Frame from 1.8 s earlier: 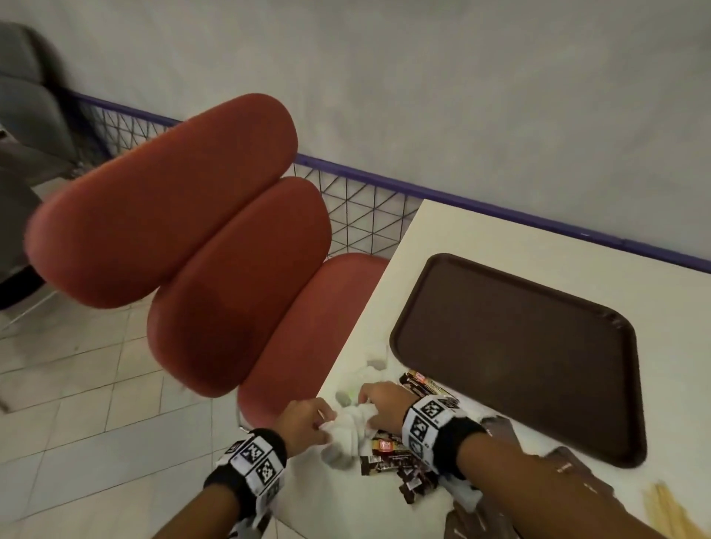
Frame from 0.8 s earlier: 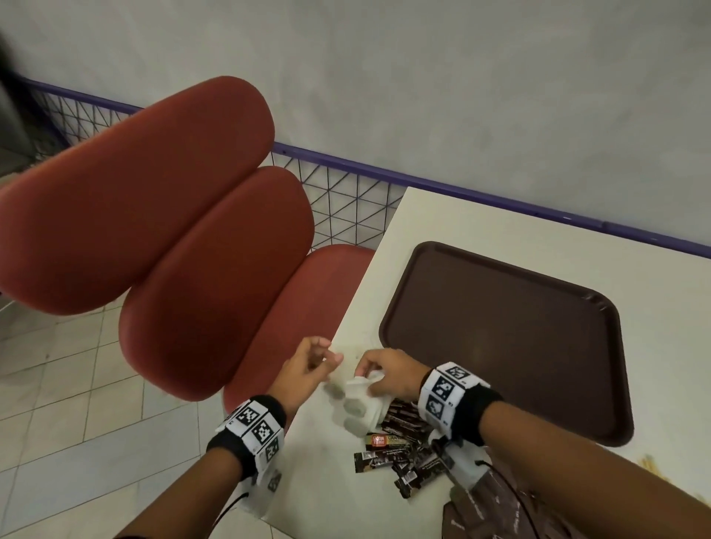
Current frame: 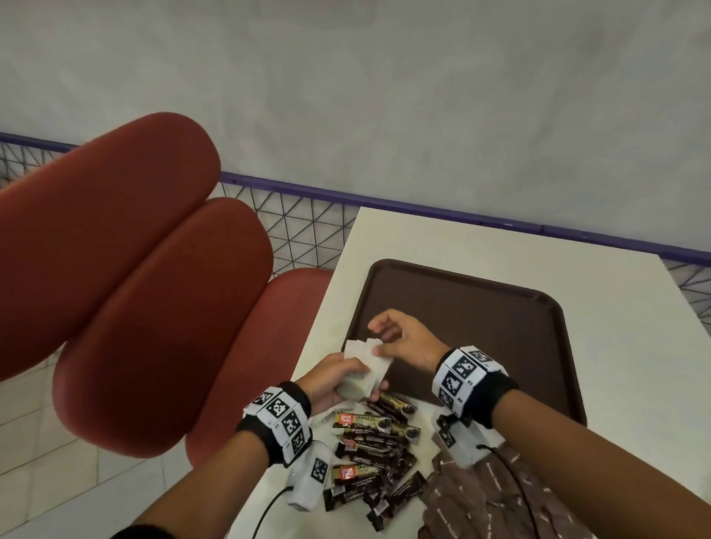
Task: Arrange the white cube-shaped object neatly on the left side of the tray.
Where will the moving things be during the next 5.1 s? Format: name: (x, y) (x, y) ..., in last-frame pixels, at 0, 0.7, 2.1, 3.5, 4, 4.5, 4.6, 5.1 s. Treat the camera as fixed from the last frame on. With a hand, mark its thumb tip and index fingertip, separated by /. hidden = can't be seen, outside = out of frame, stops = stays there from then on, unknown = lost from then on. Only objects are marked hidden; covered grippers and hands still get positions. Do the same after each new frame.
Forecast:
bunch of white sachets: (363, 370) (367, 337) (325, 306) (329, 315) (311, 307) (307, 309) (308, 307) (329, 303)
white square sachet: hidden (372, 312) (387, 269) stops
white square sachet: hidden hidden hidden (376, 295) (383, 279) stops
left hand: (368, 369)/(380, 361) (380, 345)/(381, 332) (334, 298)/(337, 301) (341, 309)/(342, 308) (319, 319)/(326, 301) (315, 315)/(322, 303) (317, 314)/(323, 303) (333, 311)/(340, 303)
right hand: (371, 351)/(369, 329) (378, 310)/(381, 306) (397, 279)/(391, 270) (385, 309)/(379, 299) (397, 288)/(387, 282) (389, 292)/(388, 279) (388, 291)/(388, 277) (381, 302)/(377, 293)

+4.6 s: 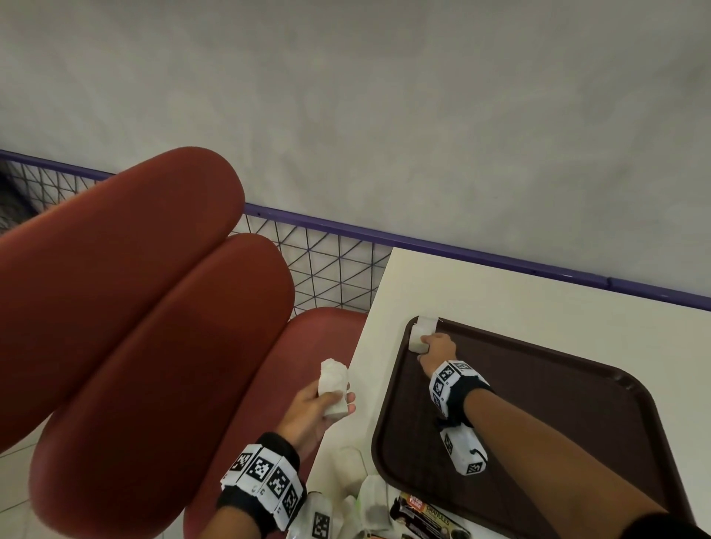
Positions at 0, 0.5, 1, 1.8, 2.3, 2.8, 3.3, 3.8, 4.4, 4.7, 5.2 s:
bunch of white sachets: (333, 387) (359, 385) (370, 398) (378, 401) (370, 392) (345, 379) (351, 381) (346, 383) (361, 381) (368, 391) (365, 397)
white square sachet: hidden hidden hidden hidden (413, 377) (416, 348) (417, 350) (417, 350) stops
left hand: (344, 393)/(351, 379) (364, 393)/(373, 383) (387, 406)/(382, 386) (395, 403)/(380, 382) (380, 387)/(382, 382) (347, 384)/(357, 376) (354, 385)/(358, 382) (349, 386)/(355, 383) (360, 386)/(369, 386) (373, 391)/(377, 387) (375, 394)/(378, 393)
right hand: (427, 355)/(425, 336) (420, 374)/(416, 364) (391, 400)/(380, 393) (403, 397)/(393, 390) (422, 388)/(413, 374) (431, 361)/(417, 348) (433, 367)/(423, 348) (432, 364)/(422, 344) (421, 361)/(424, 342) (410, 395)/(407, 393) (411, 398)/(399, 386)

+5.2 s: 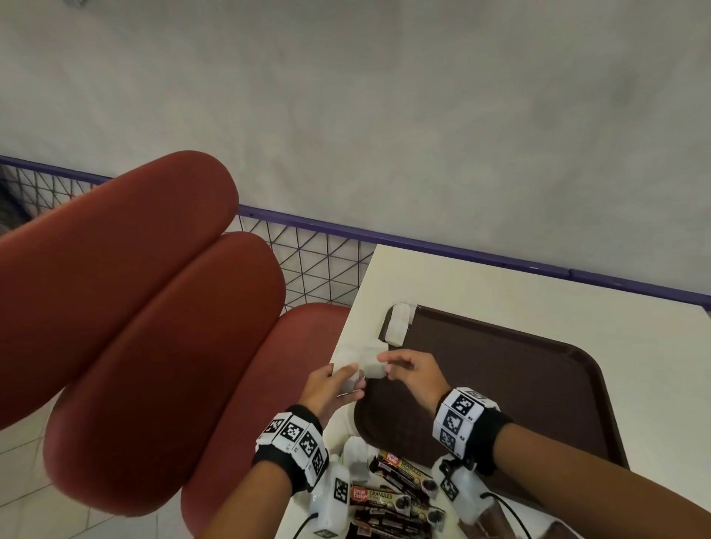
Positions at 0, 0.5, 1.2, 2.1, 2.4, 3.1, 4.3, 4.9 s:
bunch of white sachets: (348, 368) (334, 366) (336, 370) (351, 374) (353, 375) (327, 362) (332, 364) (342, 365)
white square sachet: (374, 359) (397, 343) (395, 338) (397, 339) (397, 339) hidden hidden hidden
white square sachet: hidden hidden hidden hidden (365, 367) (394, 349) (393, 341) (391, 342)
left hand: (356, 365)/(360, 365) (337, 372)/(348, 369) (339, 372)/(348, 373) (361, 372)/(360, 369) (363, 369)/(363, 368) (330, 365)/(335, 364) (329, 365)/(333, 366) (340, 364)/(346, 365)
right hand: (389, 368)/(378, 358) (415, 351)/(400, 344) (410, 347)/(400, 337) (378, 376)/(369, 369) (381, 368)/(371, 362) (408, 359)/(394, 347) (411, 360)/(388, 343) (397, 362)/(383, 348)

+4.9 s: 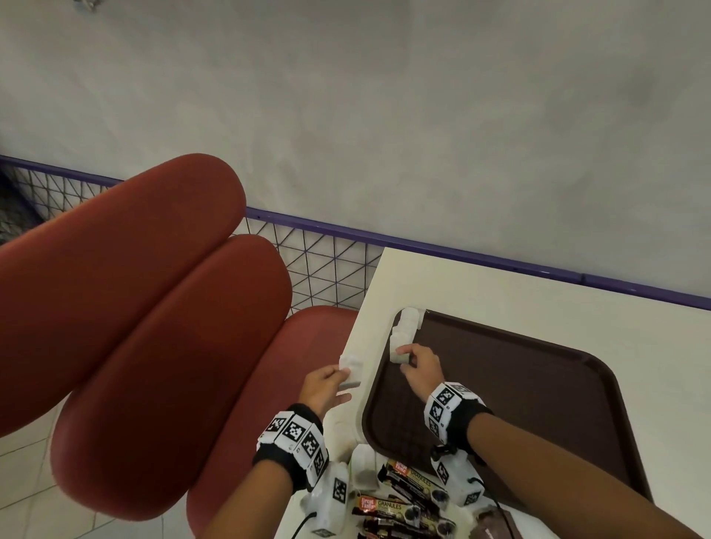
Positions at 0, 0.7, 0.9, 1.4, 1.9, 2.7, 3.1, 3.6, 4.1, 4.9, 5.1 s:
bunch of white sachets: (350, 371) (397, 364) (398, 361) (396, 363) (397, 368) (397, 368) (397, 368) (397, 368) (397, 368) (397, 368) hidden
bunch of white sachets: (355, 456) (355, 456) (355, 456) (355, 456) (337, 483) (333, 479) (352, 462) (373, 456) (384, 442) (366, 423) (361, 420)
left hand: (349, 370)/(354, 371) (351, 376)/(355, 368) (332, 384)/(336, 377) (315, 405)/(319, 398) (315, 491)/(321, 465) (332, 486)/(326, 466) (332, 471)/(327, 469) (360, 466)/(355, 437) (341, 442)/(336, 433) (367, 412)/(366, 401) (365, 417)/(361, 400)
right hand: (406, 368)/(392, 354) (410, 371)/(401, 365) (413, 366)/(405, 357) (406, 369)/(404, 355) (373, 457)/(355, 441) (348, 432)/(338, 436) (372, 433)/(353, 412) (387, 423)/(378, 419) (391, 420)/(384, 413) (379, 404)/(374, 388) (379, 401)/(389, 387)

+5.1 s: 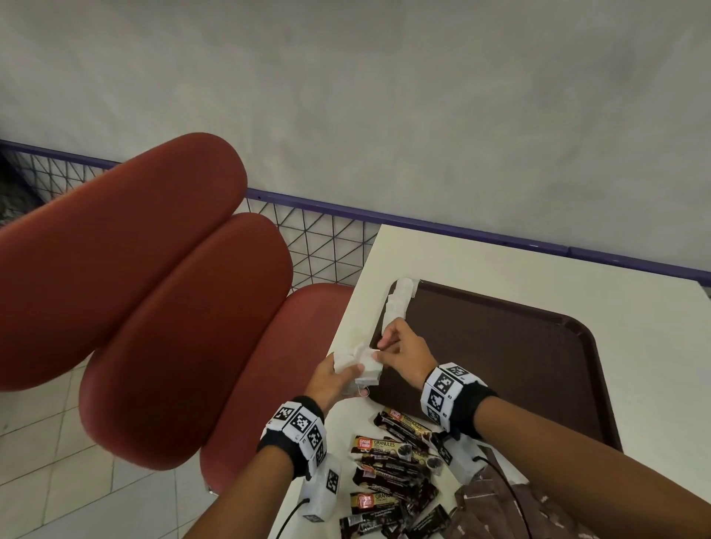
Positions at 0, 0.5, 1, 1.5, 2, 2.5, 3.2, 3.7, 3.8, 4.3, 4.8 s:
bunch of white sachets: (358, 365) (346, 355) (330, 357) (335, 355) (347, 358) (338, 361) (335, 362) (336, 362) (336, 361) (347, 362) (336, 359)
white square sachet: hidden hidden hidden hidden (360, 355) (394, 336) (386, 344) (387, 348) (387, 348) (386, 344) hidden
left hand: (362, 369)/(359, 355) (351, 354)/(348, 344) (336, 356)/(329, 346) (339, 354)/(337, 346) (352, 356)/(350, 350) (345, 358)/(341, 350) (340, 359)/(334, 353) (342, 359)/(336, 352) (341, 359)/(337, 351) (349, 357)/(350, 351) (348, 356)/(334, 345)
right hand: (375, 353)/(384, 341) (395, 345)/(390, 336) (403, 340)/(391, 335) (404, 343)/(393, 329) (371, 354)/(359, 351) (412, 342)/(402, 333) (399, 357)/(390, 344) (395, 363)/(392, 344) (393, 363)/(391, 344) (383, 356)/(376, 349) (400, 355)/(392, 346)

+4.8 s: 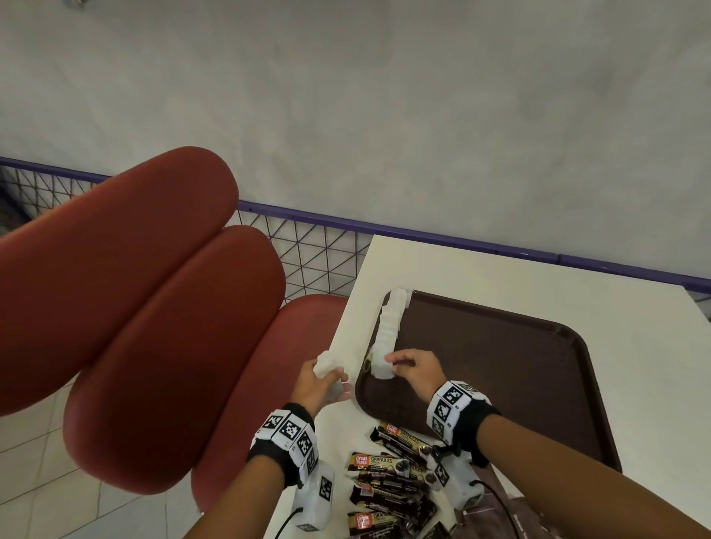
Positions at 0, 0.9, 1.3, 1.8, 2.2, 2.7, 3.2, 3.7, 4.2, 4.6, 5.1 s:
bunch of white sachets: (330, 373) (326, 378) (330, 377) (342, 377) (332, 376) (331, 382) (341, 378) (364, 374) (381, 392) stops
white square sachet: hidden hidden hidden (354, 374) (381, 369) (377, 376) (377, 376) hidden hidden hidden hidden
left hand: (343, 371)/(328, 359) (332, 372)/(335, 368) (336, 372)/(339, 366) (348, 371)/(349, 364) (334, 373)/(340, 366) (332, 378)/(334, 374) (339, 374)/(340, 374) (352, 372)/(351, 370) (347, 374)/(346, 367) (337, 397)/(340, 386) (361, 455)/(363, 424)
right hand: (395, 368)/(387, 358) (395, 372)/(383, 369) (390, 380)/(383, 364) (362, 379)/(350, 376) (395, 374)/(385, 367) (393, 383)/(378, 379) (387, 387)/(376, 378) (378, 388)/(362, 388) (402, 395)/(385, 394) (392, 395)/(374, 392) (430, 454)/(422, 437)

